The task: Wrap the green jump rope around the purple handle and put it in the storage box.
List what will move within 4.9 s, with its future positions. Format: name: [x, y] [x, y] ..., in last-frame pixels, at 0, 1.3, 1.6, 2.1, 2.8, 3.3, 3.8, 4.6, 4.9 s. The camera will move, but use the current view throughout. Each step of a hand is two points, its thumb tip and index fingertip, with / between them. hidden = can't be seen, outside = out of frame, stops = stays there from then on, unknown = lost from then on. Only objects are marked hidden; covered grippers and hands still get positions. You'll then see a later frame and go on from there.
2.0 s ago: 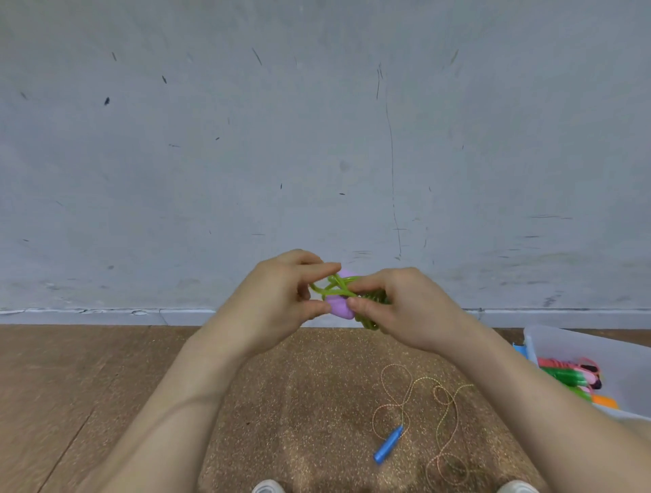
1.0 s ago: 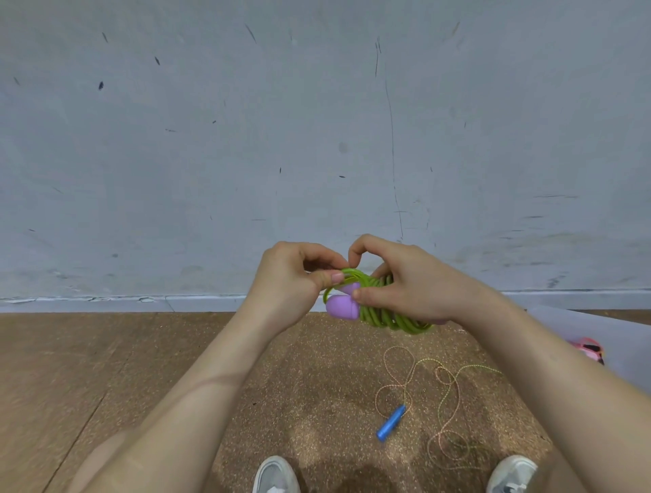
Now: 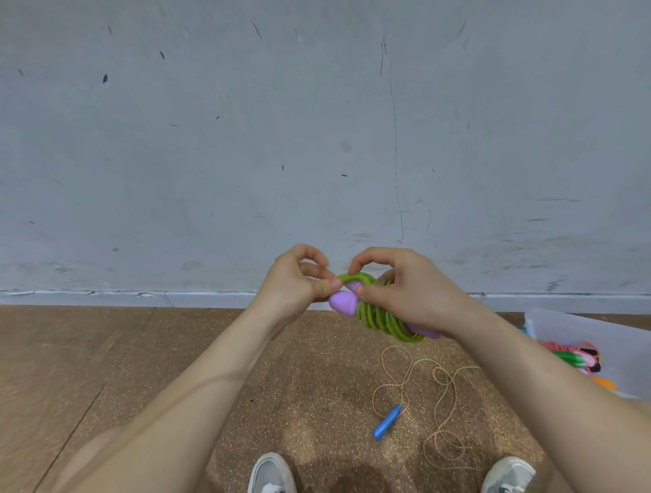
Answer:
green jump rope with purple handles: [381, 314] [375, 302] [363, 312] [349, 269] [386, 325] [384, 364] [363, 329] [488, 331] outside
left hand: [335, 286]/[328, 269] [332, 263]/[326, 258] [322, 270]/[307, 272] [305, 248]/[306, 243] [324, 259]/[335, 261] [347, 324]/[357, 307] [338, 271]/[355, 277] [473, 296]/[533, 275] outside
right hand: [353, 285]/[350, 276] [359, 263]/[333, 250] [339, 274]/[323, 270] [320, 290]/[330, 233] [352, 276]/[333, 259] [353, 319]/[352, 299] [348, 289]/[344, 269] [473, 363]/[477, 301] outside

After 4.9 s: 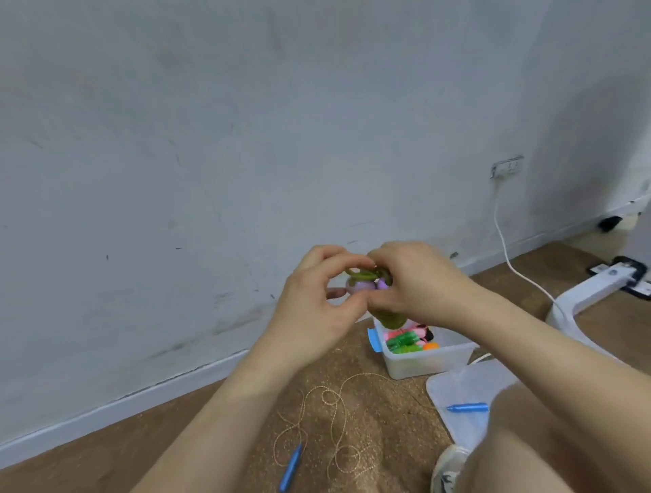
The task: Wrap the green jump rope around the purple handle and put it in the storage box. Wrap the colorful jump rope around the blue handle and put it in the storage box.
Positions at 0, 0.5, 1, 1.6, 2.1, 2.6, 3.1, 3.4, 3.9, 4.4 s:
green jump rope with purple handles: [378, 291] [433, 299] [441, 332] [438, 341] stops
colorful jump rope with blue handles: [322, 430] [322, 430] [322, 430] [322, 430] [322, 430] [325, 450] [268, 365] [239, 349] [250, 357] [199, 378]
left hand: [370, 289]/[381, 265] [393, 307]/[401, 302] [411, 355]/[413, 352] [347, 369]/[354, 361] [360, 465]/[351, 437] [309, 396]/[310, 394] [210, 257]/[225, 262] outside/[5, 228] [198, 337]/[214, 346] [26, 307]/[51, 310]
right hand: [351, 290]/[380, 287] [436, 303]/[442, 291] [446, 337]/[448, 334] [421, 328]/[417, 327] [377, 455]/[362, 428] [365, 420]/[365, 431] [216, 346]/[207, 343] [220, 364]/[231, 381] [195, 273]/[183, 297] [208, 429]/[217, 454]

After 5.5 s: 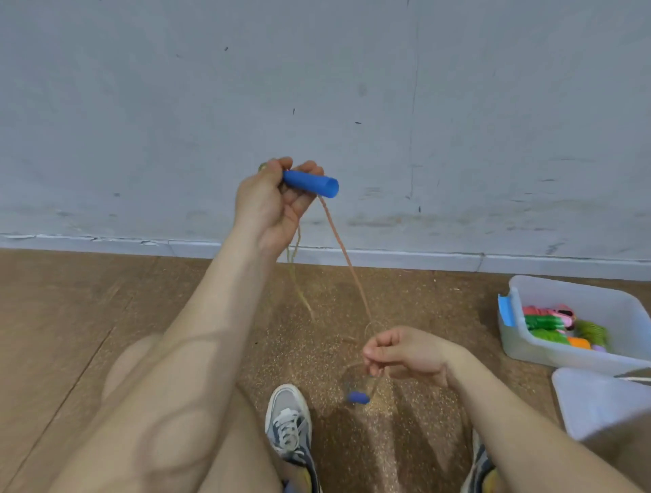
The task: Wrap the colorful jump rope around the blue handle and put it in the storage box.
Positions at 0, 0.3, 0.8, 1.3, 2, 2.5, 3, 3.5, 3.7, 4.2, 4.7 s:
colorful jump rope with blue handles: [336, 239] [323, 246] [369, 317] [364, 284] [377, 260] [390, 237] [388, 241] [387, 264] [376, 279] [381, 253] [411, 199]
left hand: [273, 162]/[292, 164] [244, 177]/[262, 178] [367, 264]/[373, 278] [364, 231]/[362, 240] [349, 192]/[339, 214] [366, 197]/[377, 216] [382, 253]/[392, 256] [392, 256]/[393, 249] [387, 268]/[381, 256] [404, 217]/[380, 227] [400, 210]/[402, 214]
right hand: [362, 357]/[365, 367] [391, 362]/[397, 390] [371, 261]/[362, 261] [355, 241]/[338, 258] [366, 258]/[352, 264] [386, 229]/[366, 233] [387, 260]/[387, 237] [374, 267]/[378, 261] [371, 283]/[385, 286] [367, 255]/[379, 260] [414, 204]/[423, 210]

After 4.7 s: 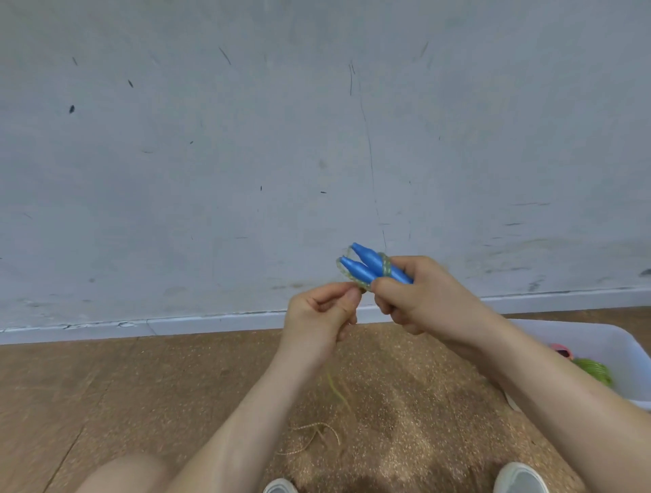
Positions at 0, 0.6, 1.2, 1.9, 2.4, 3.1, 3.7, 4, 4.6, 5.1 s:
colorful jump rope with blue handles: [377, 268] [383, 302] [370, 351] [382, 289] [383, 326] [397, 386] [386, 299] [417, 255] [399, 286] [390, 284]
left hand: [363, 290]/[366, 293] [347, 359]/[355, 349] [363, 339]/[358, 328] [365, 336]/[366, 319] [350, 339]/[355, 336] [381, 380]/[387, 372] [385, 338]/[382, 361] [337, 279]/[370, 325] [390, 301]/[394, 275] [373, 372]/[376, 350]
right hand: [373, 286]/[381, 293] [379, 317]/[391, 297] [368, 369]/[377, 340] [384, 256]/[392, 280] [360, 304]/[384, 312] [374, 359]/[397, 357] [381, 255]/[400, 287] [423, 224]/[424, 251] [398, 258]/[387, 270] [414, 253]/[407, 269]

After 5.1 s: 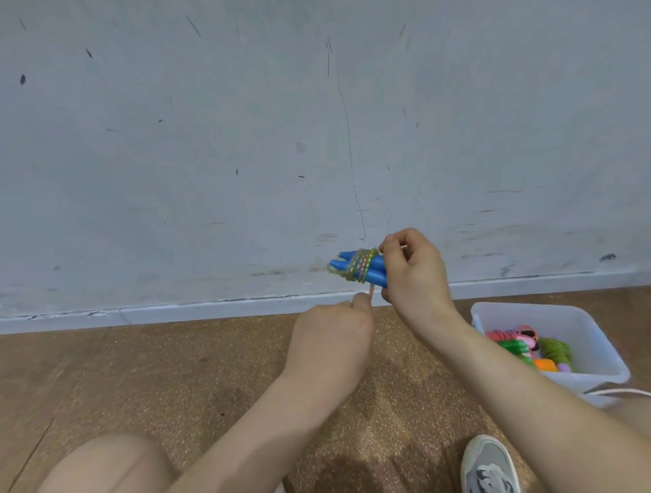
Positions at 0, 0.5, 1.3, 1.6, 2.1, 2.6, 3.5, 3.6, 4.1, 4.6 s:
colorful jump rope with blue handles: [364, 267] [369, 298] [360, 331] [348, 305] [357, 261] [361, 289] [345, 262] [351, 256] [348, 304] [339, 333]
left hand: [347, 353]/[350, 332] [358, 308]/[343, 317] [355, 313]/[347, 311] [343, 265]/[360, 300] [368, 302]/[360, 313] [353, 308]/[343, 313] [345, 284]/[355, 295] [366, 303]/[377, 286] [350, 310]/[351, 308] [334, 307]/[336, 303]
right hand: [388, 237]/[381, 252] [347, 273]/[370, 284] [364, 307]/[353, 302] [364, 288]/[351, 277] [374, 254]/[378, 246] [350, 286]/[353, 280] [364, 255]/[360, 246] [366, 252]/[369, 245] [345, 294]/[339, 288] [341, 297]/[325, 293]

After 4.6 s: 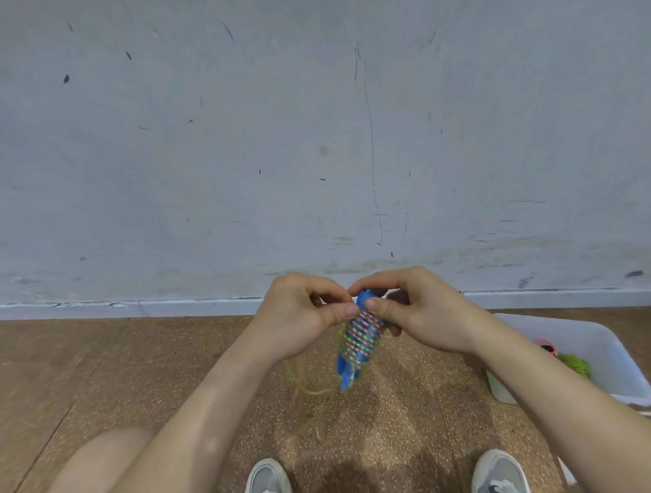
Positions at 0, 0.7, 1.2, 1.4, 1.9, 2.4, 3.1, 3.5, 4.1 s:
colorful jump rope with blue handles: [360, 335] [347, 270] [367, 293] [364, 302] [355, 329] [351, 293] [362, 303] [354, 325] [369, 312]
left hand: [355, 309]/[358, 305] [366, 298]/[372, 304] [359, 331]/[365, 317] [367, 296]/[354, 300] [342, 291]/[352, 289] [350, 296]/[360, 301] [359, 300]/[351, 300] [346, 309]/[337, 309] [386, 323]/[373, 302]
right hand: [363, 300]/[347, 295] [369, 271]/[377, 262] [369, 285]/[381, 279] [361, 288]/[363, 279] [363, 293]/[350, 283] [374, 274]/[361, 266] [373, 277]/[362, 266] [359, 298]/[342, 289] [359, 285]/[354, 291]

